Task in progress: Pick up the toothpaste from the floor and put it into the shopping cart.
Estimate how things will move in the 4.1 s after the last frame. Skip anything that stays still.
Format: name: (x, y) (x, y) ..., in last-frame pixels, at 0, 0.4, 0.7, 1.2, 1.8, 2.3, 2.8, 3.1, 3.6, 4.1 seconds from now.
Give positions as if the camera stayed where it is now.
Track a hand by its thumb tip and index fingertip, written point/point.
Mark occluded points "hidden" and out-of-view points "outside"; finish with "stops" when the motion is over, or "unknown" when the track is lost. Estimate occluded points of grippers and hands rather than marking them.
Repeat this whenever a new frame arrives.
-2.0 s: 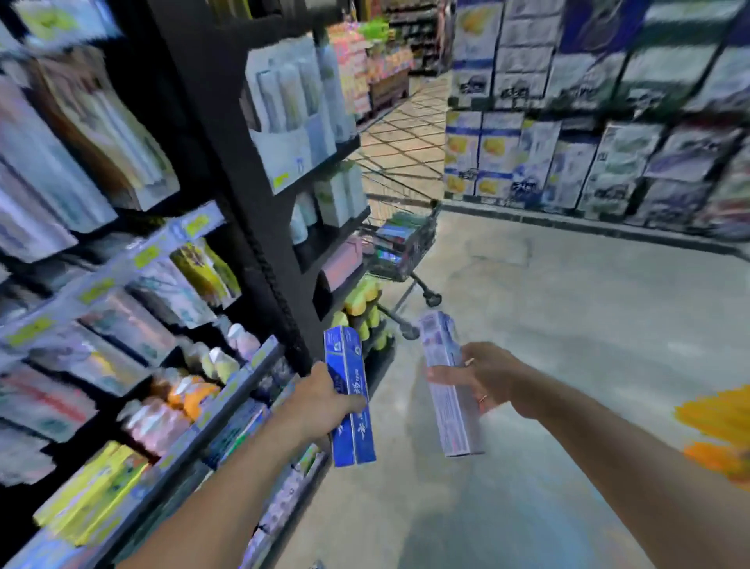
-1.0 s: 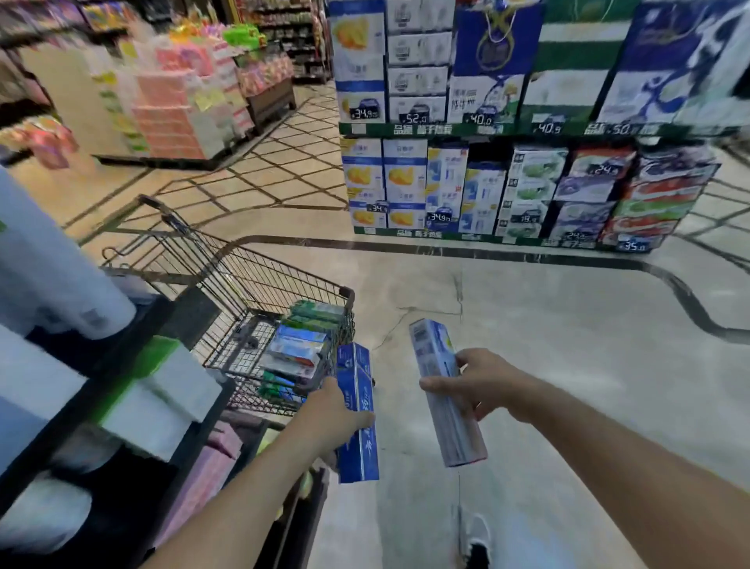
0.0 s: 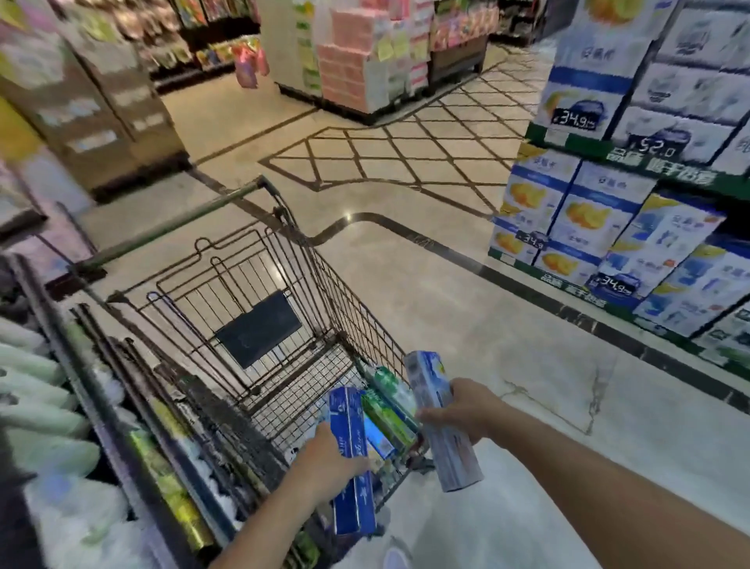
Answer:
dark blue toothpaste box: (350, 460) (331, 462) (346, 462) (368, 449) (371, 426) (371, 426) (371, 426) (371, 426) hidden hidden
silver and light blue toothpaste box: (443, 420) (401, 397) (391, 403) (392, 412) (390, 411) (390, 411) (390, 411) (390, 411) hidden hidden
left hand: (369, 461)/(342, 434) (342, 431)/(294, 425) (351, 423)/(305, 433) (372, 420)/(334, 427) (383, 410)/(347, 416) (312, 403)/(268, 410) (326, 496)/(242, 481) outside unknown
right hand: (412, 412)/(442, 404) (380, 386)/(399, 379) (372, 392)/(387, 387) (380, 405)/(383, 382) (387, 392)/(388, 380) (342, 357)/(334, 337) (349, 433)/(310, 367) outside unknown

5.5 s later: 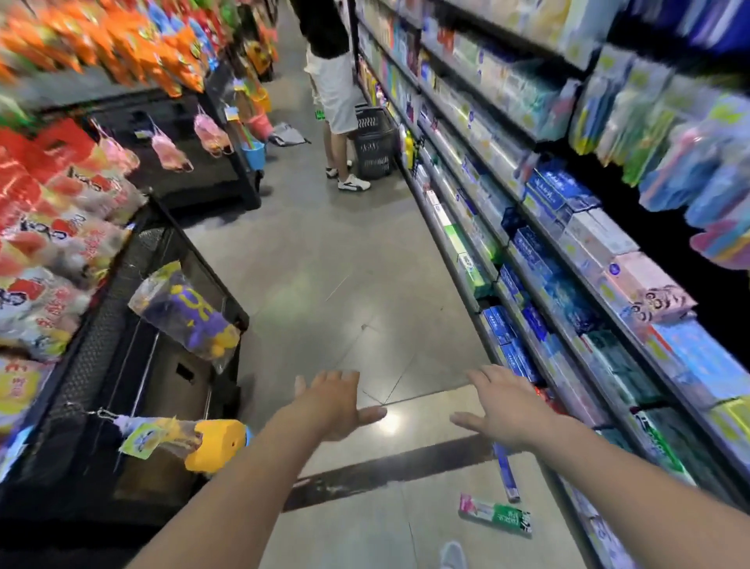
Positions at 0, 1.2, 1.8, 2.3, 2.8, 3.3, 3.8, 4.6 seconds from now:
slim blue toothpaste box: (505, 469) (505, 469) (505, 469) (505, 469) (507, 475) (506, 477) (550, 472) outside
green and pink Darlie toothpaste box: (495, 514) (495, 514) (495, 514) (495, 514) (499, 528) (509, 549) (541, 548) outside
left hand: (385, 406)/(355, 369) (566, 386)/(587, 374) (522, 459)/(536, 446) (497, 470)/(512, 465) (492, 463)/(514, 465) (501, 474)/(519, 484) (546, 473)/(550, 475) outside
right hand: (449, 412)/(471, 369) (594, 464)/(641, 520) (518, 504)/(526, 535) (498, 503)/(503, 527) (497, 508)/(508, 532) (507, 531)/(513, 547) (542, 521)/(554, 556) outside

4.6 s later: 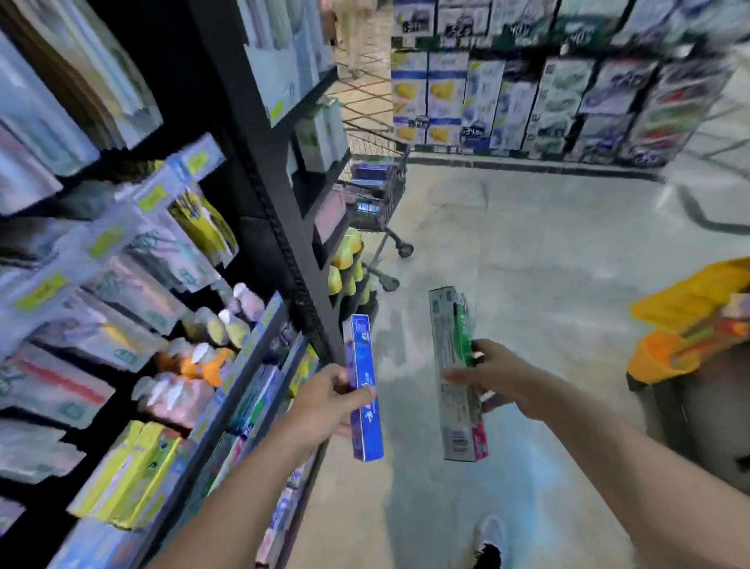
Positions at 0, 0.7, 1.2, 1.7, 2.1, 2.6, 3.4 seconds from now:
slim blue toothpaste box: (363, 388) (461, 201) (446, 129) (436, 110) (401, 108) (362, 115) (364, 149)
green and pink Darlie toothpaste box: (457, 374) (517, 201) (492, 126) (473, 97) (426, 97) (380, 110) (375, 155)
left hand: (374, 393)/(361, 392) (464, 212)/(455, 214) (451, 139)/(443, 143) (438, 121)/(429, 130) (403, 119)/(397, 126) (367, 127)/(362, 134) (369, 160)/(367, 166)
right hand: (442, 379)/(455, 361) (501, 205)/(509, 203) (481, 131)/(490, 131) (462, 103)/(467, 105) (417, 104)/(423, 105) (375, 119)/(378, 119) (379, 161)/(381, 162)

